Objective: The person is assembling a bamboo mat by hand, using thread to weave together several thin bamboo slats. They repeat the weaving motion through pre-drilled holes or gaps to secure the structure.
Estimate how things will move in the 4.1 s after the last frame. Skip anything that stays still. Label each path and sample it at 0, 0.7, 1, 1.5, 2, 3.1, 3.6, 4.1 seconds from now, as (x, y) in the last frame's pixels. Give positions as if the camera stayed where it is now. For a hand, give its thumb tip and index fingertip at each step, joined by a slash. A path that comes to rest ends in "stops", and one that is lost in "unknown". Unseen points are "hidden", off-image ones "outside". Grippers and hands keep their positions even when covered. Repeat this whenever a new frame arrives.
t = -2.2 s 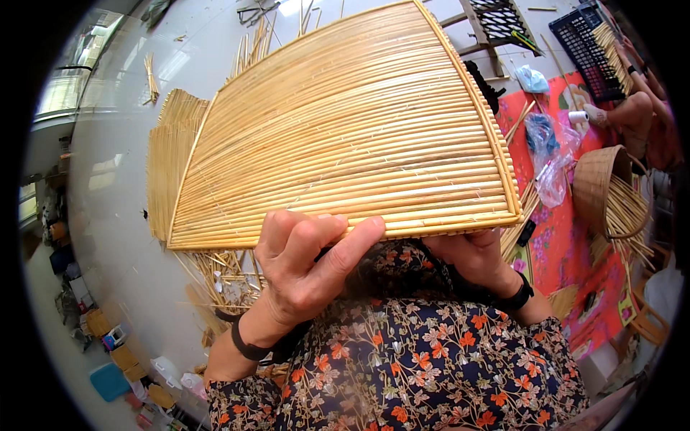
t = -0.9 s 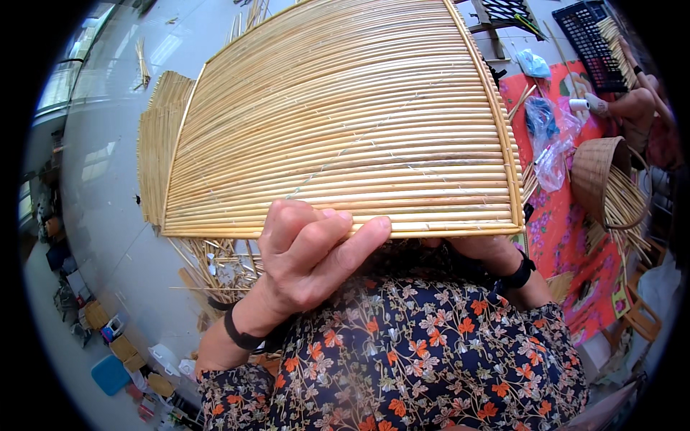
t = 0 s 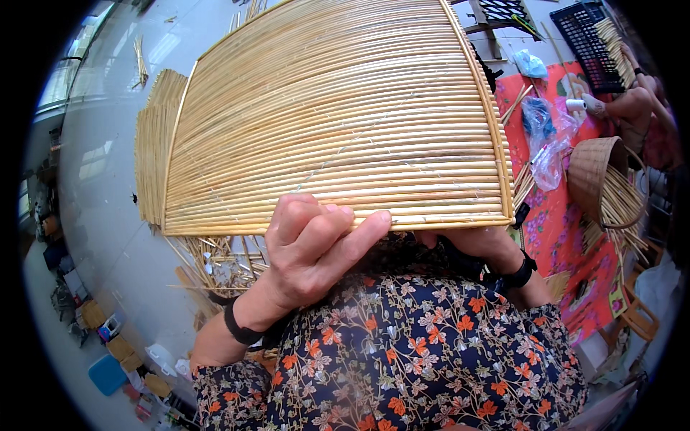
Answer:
framed bamboo slat mat: (339, 119) (332, 97) (318, 91) (302, 82) (263, 87) (309, 76) (311, 81) (303, 83)
metal sewing needle: hidden hidden hidden hidden (281, 132) hidden (425, 121) (409, 123)
left hand: (355, 243)/(385, 215) (362, 203)/(389, 176) (360, 184)/(386, 164) (378, 170)/(385, 156) (378, 175)/(397, 161) (412, 162)/(400, 151) (400, 147)/(403, 144) (378, 129)/(383, 124)
right hand: (415, 222)/(409, 220) (458, 211)/(407, 167) (496, 172)/(503, 144) (396, 163)/(403, 152) (253, 126)/(267, 122) (437, 8)/(419, 7) (429, 120)/(430, 120) (418, 128)/(417, 121)

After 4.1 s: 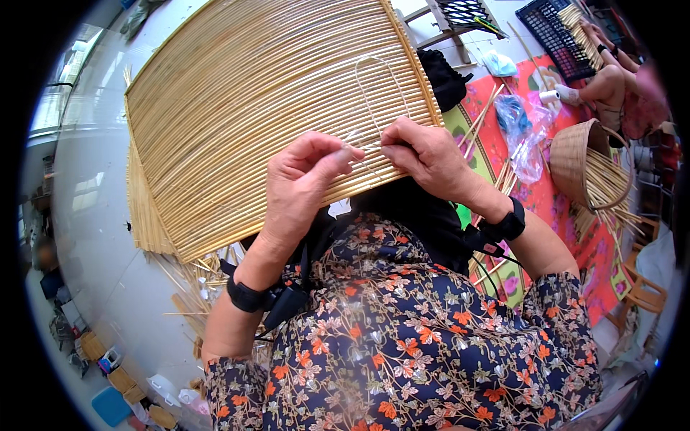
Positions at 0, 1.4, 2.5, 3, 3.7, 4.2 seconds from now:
metal sewing needle: (377, 145) (381, 169) (385, 167) (386, 162) (380, 163) (379, 161)
left hand: (347, 156)/(351, 151) (351, 156)/(354, 150) (375, 180)/(373, 167) (373, 174)/(371, 162) (366, 172)/(364, 169) (358, 161)/(358, 157)
right hand: (387, 149)/(385, 143) (390, 168)/(391, 163) (393, 165)/(394, 162) (396, 165)/(394, 161) (394, 167)/(390, 164) (390, 160)/(388, 156)

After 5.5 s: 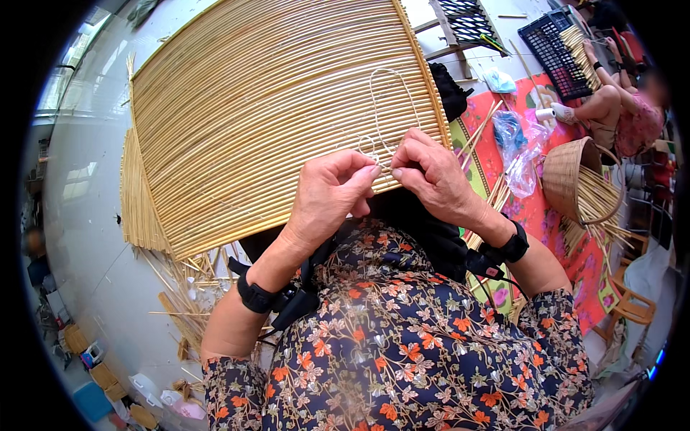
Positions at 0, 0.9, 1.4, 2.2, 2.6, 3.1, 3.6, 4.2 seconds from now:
framed bamboo slat mat: (284, 113) (300, 118) (295, 131) (291, 130) (284, 124) (281, 110) (301, 123) (300, 152)
metal sewing needle: (388, 169) hidden hidden hidden hidden hidden hidden (399, 209)
white thread: (386, 121) (371, 137) (379, 175) (410, 157) (390, 149) (408, 147) (367, 129) (360, 128)
left hand: (376, 168)/(380, 170) (355, 200)/(366, 177) (340, 218)/(344, 214) (349, 230)/(354, 219) (391, 206)/(373, 198) (375, 200)/(365, 204) (372, 231)/(373, 201) (351, 241)/(364, 232)
right hand: (399, 169)/(400, 167) (442, 80)/(420, 67) outside outside outside outside (432, 3)/(426, 5) (414, 210)/(413, 204)

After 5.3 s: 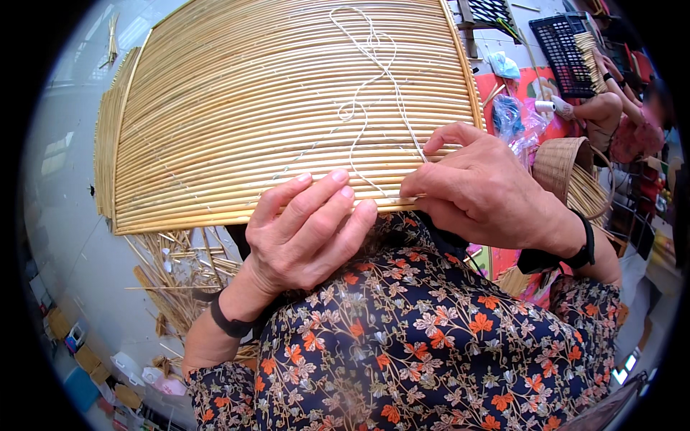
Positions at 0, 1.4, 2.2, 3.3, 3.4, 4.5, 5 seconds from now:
framed bamboo slat mat: (300, 106) (299, 107) hidden (252, 107) (251, 107) (267, 96) (270, 95)
white thread: (379, 81) (377, 85) (377, 86) (350, 84) (350, 84) (367, 82) (366, 82)
right hand: (421, 200)/(423, 197) (439, 205)/(423, 197) (441, 203)/(426, 196) (425, 176)/(447, 163) (425, 175)/(448, 161) (410, 173)/(419, 161) (414, 184)/(423, 174)

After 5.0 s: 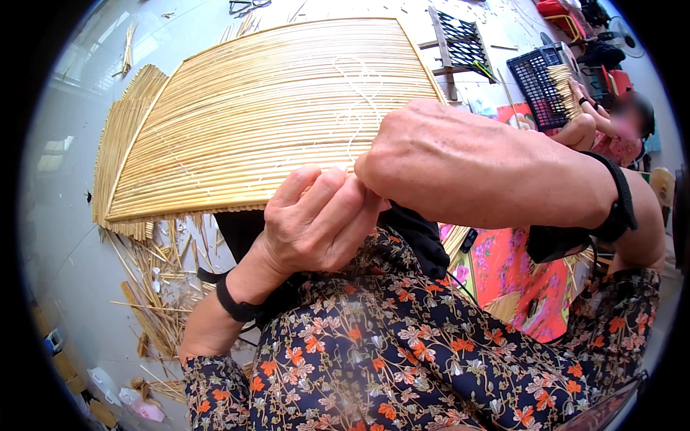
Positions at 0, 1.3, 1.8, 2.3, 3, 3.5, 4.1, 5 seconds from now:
framed bamboo slat mat: (278, 113) (219, 106) (218, 129) (228, 129) (223, 115) (275, 129) (318, 74) (324, 69)
metal sewing needle: hidden (366, 169) (373, 193) hidden hidden hidden hidden (443, 148)
white thread: (359, 102) hidden hidden hidden (378, 161) (346, 115) (316, 76) (310, 90)
left hand: (373, 196)/(363, 194) (335, 190)/(323, 150) (342, 206)/(314, 180) (354, 209)/(329, 183) (347, 192)/(320, 167) (293, 149)/(265, 123) (365, 134)/(362, 107) (331, 130)/(341, 93)
right hand: (398, 187)/(405, 177) (380, 156)/(379, 160) (385, 184)/(391, 178) (388, 194)/(395, 188) (394, 217)/(328, 91) (378, 153)/outside (402, 171)/(397, 137) (452, 158)/(455, 155)

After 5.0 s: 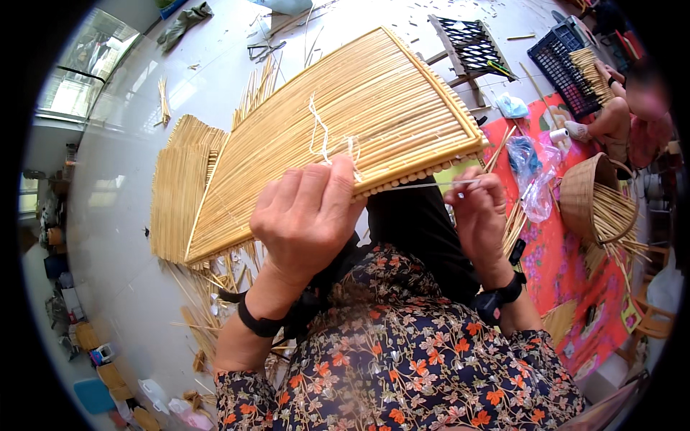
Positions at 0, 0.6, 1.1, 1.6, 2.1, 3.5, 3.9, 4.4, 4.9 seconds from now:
framed bamboo slat mat: (329, 135) (316, 129) (343, 146) (353, 150) (346, 154) (333, 105) (294, 78) (288, 84) (299, 96)
metal sewing needle: (458, 182) hidden hidden hidden hidden (382, 162) (334, 115) (313, 99) (322, 104)
white thread: (329, 145) (430, 210) (402, 235) hidden hidden (352, 151) (325, 105) (309, 101) (334, 131)
left hand: (347, 185)/(345, 156) (343, 189)/(326, 160) (371, 209)/(361, 181) (386, 218)/(371, 192) (378, 244)/(378, 202) (309, 137)/(295, 112) (273, 105)/(261, 88) (277, 108)/(265, 88) (289, 121)/(275, 98)
right hand: (469, 190)/(470, 187) (545, 207)/(544, 210) (412, 215)/(397, 220) (432, 192)/(400, 197) (436, 209)/(431, 221) (400, 179)/(403, 177) (346, 130)/(345, 125) (331, 121)/(320, 106) (347, 124)/(334, 113)

